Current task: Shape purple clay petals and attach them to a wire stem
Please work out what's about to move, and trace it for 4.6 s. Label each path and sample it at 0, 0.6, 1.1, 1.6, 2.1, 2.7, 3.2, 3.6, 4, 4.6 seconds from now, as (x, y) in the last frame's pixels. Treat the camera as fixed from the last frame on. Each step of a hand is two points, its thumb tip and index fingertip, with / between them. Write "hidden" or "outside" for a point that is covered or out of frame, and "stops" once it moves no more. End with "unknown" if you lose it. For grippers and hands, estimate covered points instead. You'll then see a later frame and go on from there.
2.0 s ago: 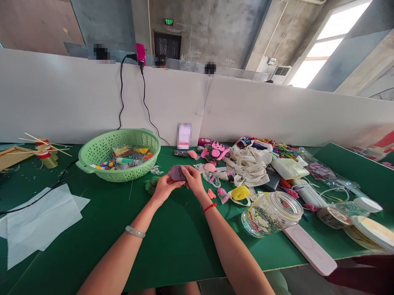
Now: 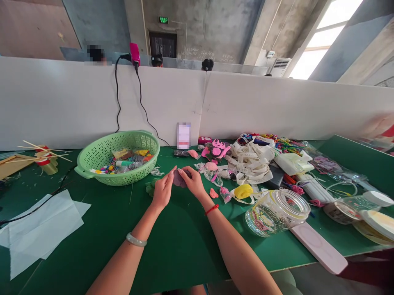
purple clay lump: (179, 178) (181, 181) (180, 180) (182, 173) (184, 171) (183, 171) (184, 168) (185, 168) (183, 168) (183, 175)
left hand: (176, 173)/(177, 169) (178, 176)/(180, 171) (174, 173)/(177, 168) (179, 176)/(173, 162) (185, 181)/(175, 163) (192, 186)/(176, 167) (191, 187)/(177, 166) (192, 188)/(178, 166) (190, 183)/(180, 165) (183, 177)/(180, 167)
right hand: (179, 169)/(179, 174) (178, 171)/(177, 177) (179, 169)/(177, 175) (186, 163)/(183, 171) (189, 162)/(186, 170) (190, 163)/(187, 168) (186, 164)/(189, 170) (188, 162)/(188, 169) (185, 164)/(188, 172) (183, 166)/(185, 172)

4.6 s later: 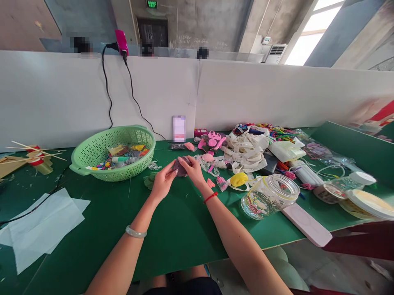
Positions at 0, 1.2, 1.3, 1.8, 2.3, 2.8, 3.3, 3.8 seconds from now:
left hand: (180, 169)/(176, 160) (188, 176)/(174, 157) (189, 177)/(175, 158) (193, 181)/(173, 160) (187, 177)/(172, 158) (178, 170)/(174, 155) (183, 173)/(171, 157) (183, 173)/(172, 156)
right hand: (179, 158)/(182, 164) (185, 154)/(187, 163) (185, 154)/(187, 162) (187, 154)/(189, 163) (184, 155)/(187, 163) (175, 160)/(179, 165) (178, 158)/(182, 163) (185, 154)/(185, 163)

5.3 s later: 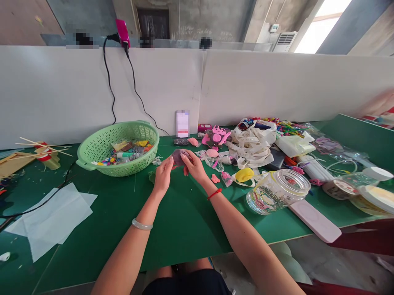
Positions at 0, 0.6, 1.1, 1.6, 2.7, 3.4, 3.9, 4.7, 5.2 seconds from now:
left hand: (172, 156)/(176, 157) (176, 160)/(174, 159) (174, 158)/(174, 160) (169, 155)/(170, 160) (173, 157)/(172, 157) (172, 157)/(171, 162) (172, 159)/(174, 160) (178, 159)/(175, 166) (182, 164)/(178, 160)
right hand: (180, 155)/(177, 153) (184, 154)/(181, 155) (179, 155)/(181, 162) (178, 157)/(180, 162) (178, 157)/(179, 160) stops

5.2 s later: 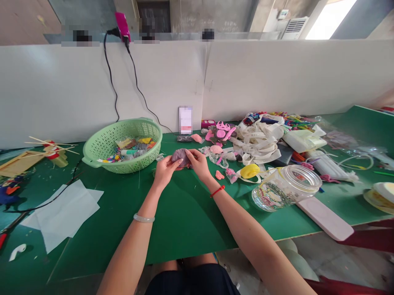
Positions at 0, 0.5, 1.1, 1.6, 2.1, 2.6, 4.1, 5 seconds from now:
left hand: (185, 160)/(181, 157) (188, 168)/(179, 151) (185, 170)/(174, 144) (181, 170)/(177, 149) (182, 164)/(176, 152) (183, 166)/(180, 153) (175, 153)/(176, 160) (172, 152)/(173, 153)

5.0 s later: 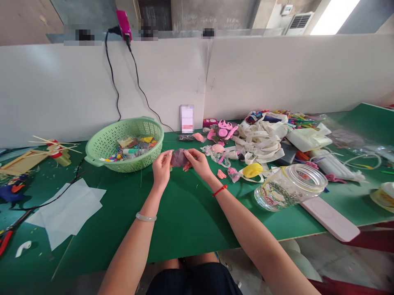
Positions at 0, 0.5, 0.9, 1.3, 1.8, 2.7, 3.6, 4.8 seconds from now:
purple clay lump: (179, 158) (180, 158) (180, 159) (182, 156) (184, 158) (184, 158) (183, 154) (183, 151)
left hand: (173, 151)/(174, 152) (176, 152)/(179, 159) (177, 153)/(175, 162) (176, 153)/(178, 149) (180, 154)/(185, 153) (184, 156)/(181, 153) (173, 154)/(175, 145) (195, 163)/(174, 146)
right hand: (185, 151)/(184, 155) (185, 151)/(184, 155) (184, 152)/(183, 156) (187, 149)/(185, 155) (187, 150)/(186, 155) (188, 149)/(187, 154) (189, 147)/(190, 153) (190, 147)/(193, 155)

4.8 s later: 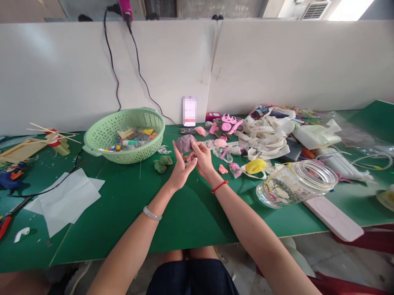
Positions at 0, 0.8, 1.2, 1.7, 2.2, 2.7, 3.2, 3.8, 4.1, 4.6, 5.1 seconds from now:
purple clay lump: (185, 143) (186, 140) (184, 142) (182, 147) (183, 148) (183, 148) (180, 151) (180, 152) (190, 144) (184, 149) (185, 149)
left hand: (196, 157)/(174, 138) (194, 157)/(174, 137) (179, 145)/(177, 136) (180, 146)/(180, 144) (179, 145)/(180, 147) (179, 145)/(180, 148) (180, 145)/(179, 152) unknown
right hand: (192, 140)/(195, 148) (187, 144)/(190, 148) (184, 147)/(184, 150) (185, 145)/(183, 152) (185, 145)/(183, 152) (184, 145)/(182, 153) (181, 148)/(180, 155) (184, 146)/(183, 154) (195, 137)/(192, 150) (186, 143)/(188, 145) (190, 143)/(189, 144)

